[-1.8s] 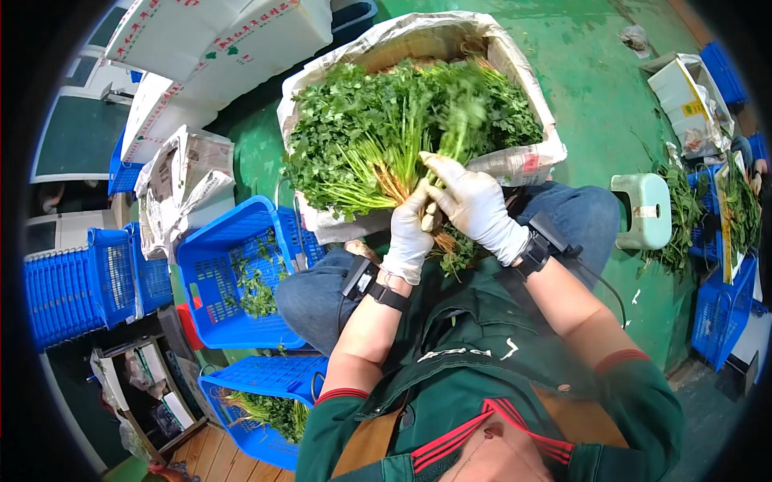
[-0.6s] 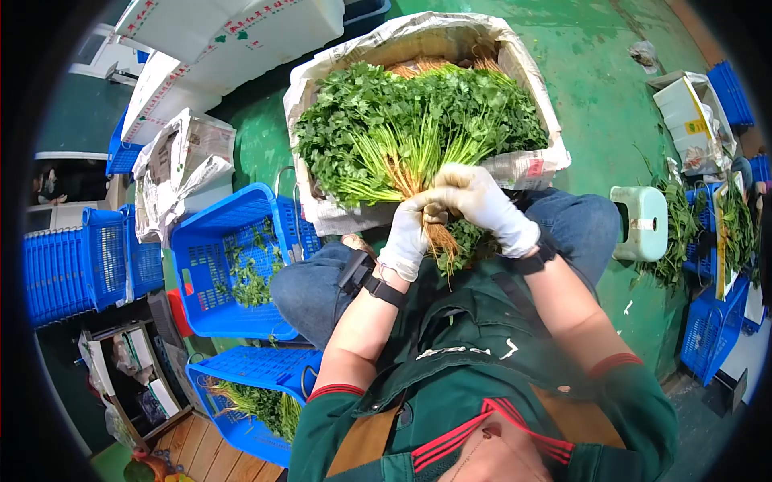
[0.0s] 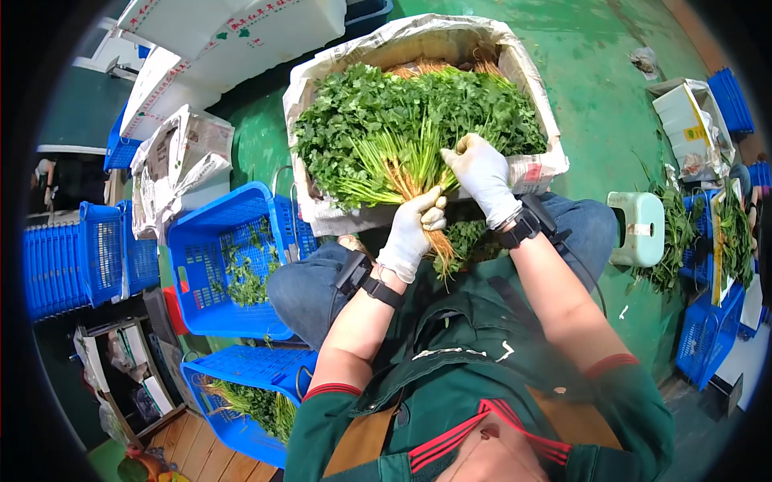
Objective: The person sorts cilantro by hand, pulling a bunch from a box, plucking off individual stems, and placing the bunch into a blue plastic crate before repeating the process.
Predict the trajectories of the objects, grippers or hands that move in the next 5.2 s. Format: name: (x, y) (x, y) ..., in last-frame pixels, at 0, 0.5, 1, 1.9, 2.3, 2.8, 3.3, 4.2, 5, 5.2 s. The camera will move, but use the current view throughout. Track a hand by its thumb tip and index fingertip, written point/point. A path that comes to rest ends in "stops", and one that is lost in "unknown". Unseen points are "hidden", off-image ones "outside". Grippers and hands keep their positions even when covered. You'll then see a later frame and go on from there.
cilantro bunch with roots: (404, 159) (401, 159) (390, 158) (393, 157) (398, 149) (393, 155) (388, 157) (396, 161) (403, 164) (403, 162)
right hand: (447, 150)/(461, 153) (438, 196)/(442, 200) (428, 162)/(435, 162) (413, 199)/(416, 189) (399, 176)/(419, 171) (416, 178)/(430, 175) (410, 178)/(406, 157) (452, 171)/(449, 157) (455, 144)/(454, 143) (428, 170)/(428, 170)

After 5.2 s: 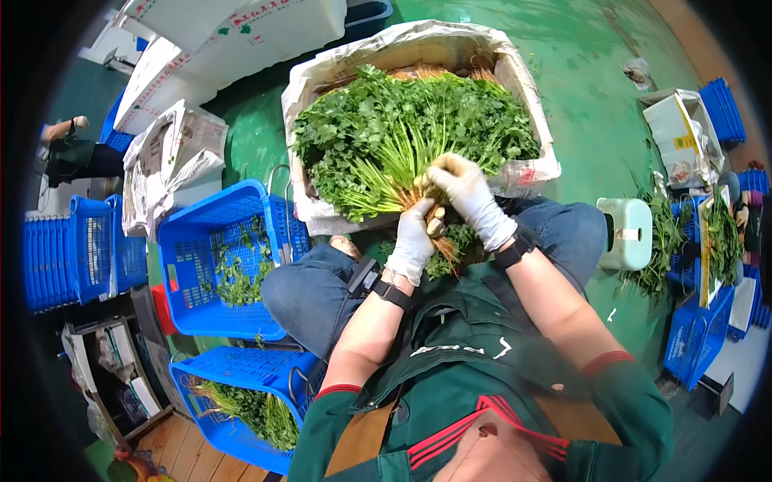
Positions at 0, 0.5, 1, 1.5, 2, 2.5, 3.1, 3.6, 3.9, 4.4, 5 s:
cilantro bunch with roots: (404, 163) (406, 162) (398, 162) (402, 158) (402, 159) (394, 157) (388, 156) (391, 155) (387, 155) (390, 153) (385, 148)
left hand: (429, 193)/(436, 198) (429, 190)/(436, 191) (425, 186)/(436, 195) (435, 190)/(439, 190) (429, 186)/(436, 185) (431, 184)/(440, 191) (424, 184)/(434, 190) (423, 188)/(433, 193) (424, 185)/(437, 204) (415, 182)/(432, 195) (415, 183)/(428, 193)
right hand: (430, 171)/(430, 171) (439, 223)/(439, 220) (445, 158)/(441, 146) (426, 175)/(449, 175) (438, 182)/(445, 179) (412, 145)/(422, 127) (418, 173)/(422, 170) (402, 180)/(399, 174) (364, 143)/(380, 140) (398, 168)/(392, 159) (383, 176)/(373, 150)

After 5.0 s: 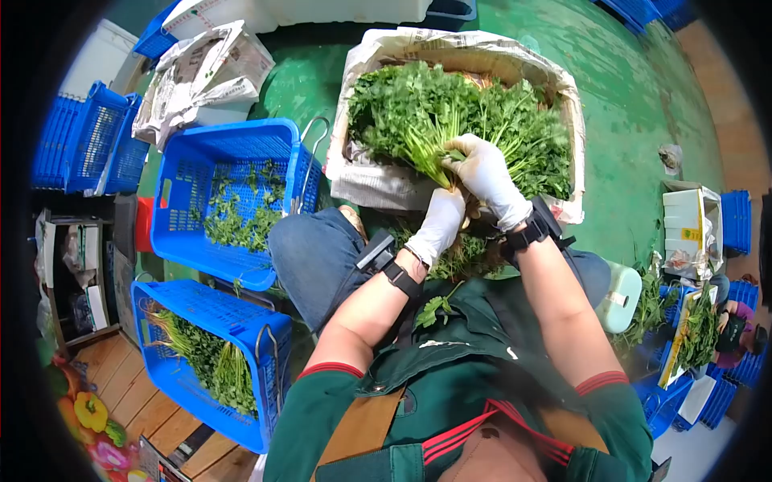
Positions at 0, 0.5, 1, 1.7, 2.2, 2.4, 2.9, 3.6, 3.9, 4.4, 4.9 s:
cilantro bunch with roots: (452, 139) (454, 144) (450, 138) (445, 137) (461, 136) (463, 143) (466, 155) (546, 116) (530, 88) (489, 158) (495, 157)
left hand: (464, 182)/(473, 195) (456, 171)/(475, 179) (465, 178)/(473, 196) (460, 195)/(465, 197) (467, 180)/(478, 195) (469, 173)/(479, 193) (479, 205)/(478, 210) (494, 120)/(484, 117) (492, 167)/(470, 122) (490, 210)/(479, 193) (489, 200)/(493, 201)
right hand: (444, 164)/(444, 135) (459, 218)/(454, 205) (431, 154)/(438, 149) (444, 161)/(444, 161) (485, 200)/(482, 200) (491, 254)/(491, 240) (496, 215)/(483, 222) (563, 145)/(512, 134) (537, 143)/(502, 142) (500, 189)/(485, 189) (502, 198)/(492, 222)

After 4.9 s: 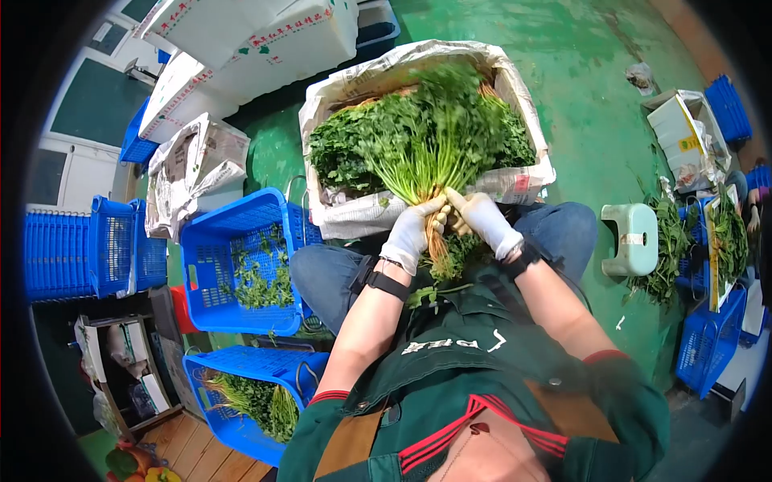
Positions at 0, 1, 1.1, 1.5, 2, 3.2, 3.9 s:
cilantro bunch with roots: (428, 157) (426, 158) (423, 165) (421, 170) (449, 164) (437, 176) (455, 164)
left hand: (439, 196)/(445, 195) (431, 194)/(439, 200) (421, 194)/(435, 199) (413, 199)/(431, 205) (455, 225)/(449, 218) (402, 201)/(436, 216) (419, 222)/(389, 183)
right hand: (447, 189)/(449, 213) (453, 175)/(457, 157) (458, 186)/(463, 168) (464, 197)/(464, 182) (459, 200)/(439, 217) (439, 202)/(438, 205) (473, 204)/(442, 188)

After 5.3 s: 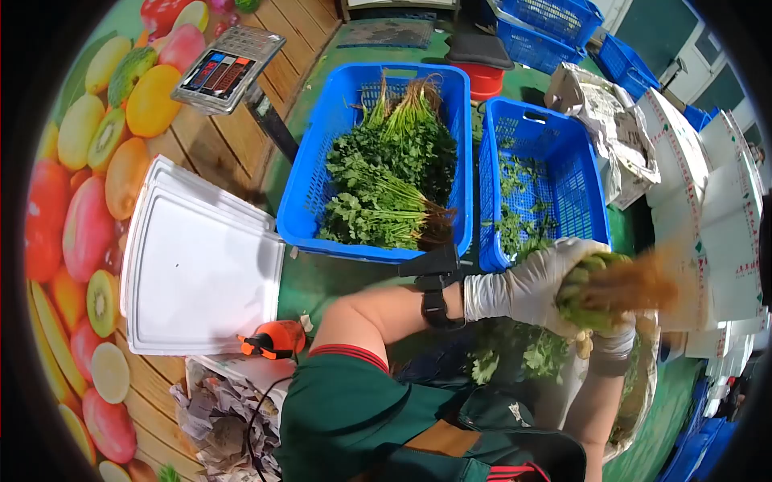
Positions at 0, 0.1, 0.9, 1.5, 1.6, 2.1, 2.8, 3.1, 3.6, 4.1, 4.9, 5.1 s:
cilantro bunch with roots: (579, 301) (574, 283) (347, 156) (377, 132) (377, 132) (377, 132) hidden hidden hidden hidden hidden hidden
left hand: (578, 333)/(606, 245) (574, 314)/(591, 220) (334, 136)/(345, 136) (379, 123)/(353, 101) (380, 149)/(360, 136) (418, 101)/(399, 86) (618, 388)/(627, 383) (589, 398)/(586, 392) (585, 395)/(584, 390) (623, 447)/(631, 444) (605, 436)/(610, 436) (604, 437)/(610, 437)
right hand: (597, 305)/(587, 281) (575, 289)/(581, 258) (620, 290)/(598, 289) (618, 320)/(601, 320) (611, 328)/(594, 329) (588, 416)/(580, 410) outside (622, 440)/(618, 445) (602, 425)/(599, 432) stops

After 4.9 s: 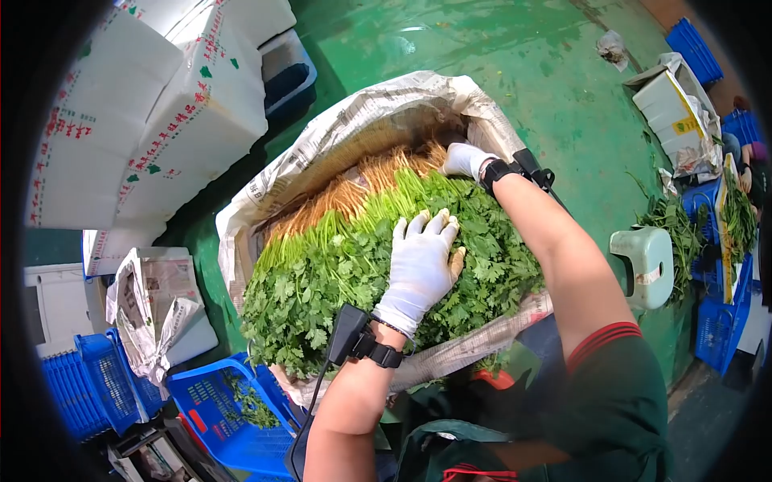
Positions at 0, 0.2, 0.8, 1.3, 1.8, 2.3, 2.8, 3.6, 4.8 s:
cilantro bunch with roots: hidden hidden hidden hidden hidden (486, 191) (480, 189) (480, 187) (598, 268)
left hand: (457, 250)/(454, 223) (458, 250)/(454, 223) (460, 253)/(458, 226) (456, 254)/(454, 227) (465, 253)/(463, 216) (454, 262)/(452, 226) (456, 261)/(451, 224) (467, 260)/(454, 224) (474, 258)/(480, 229)
right hand: (440, 174)/(451, 165) (445, 169)/(448, 167) (448, 164)/(460, 153) (444, 167)/(448, 165) (441, 166)/(444, 163) (446, 154)/(450, 146) (432, 163)/(442, 157) (441, 158)/(442, 159) (662, 195)/(643, 196)

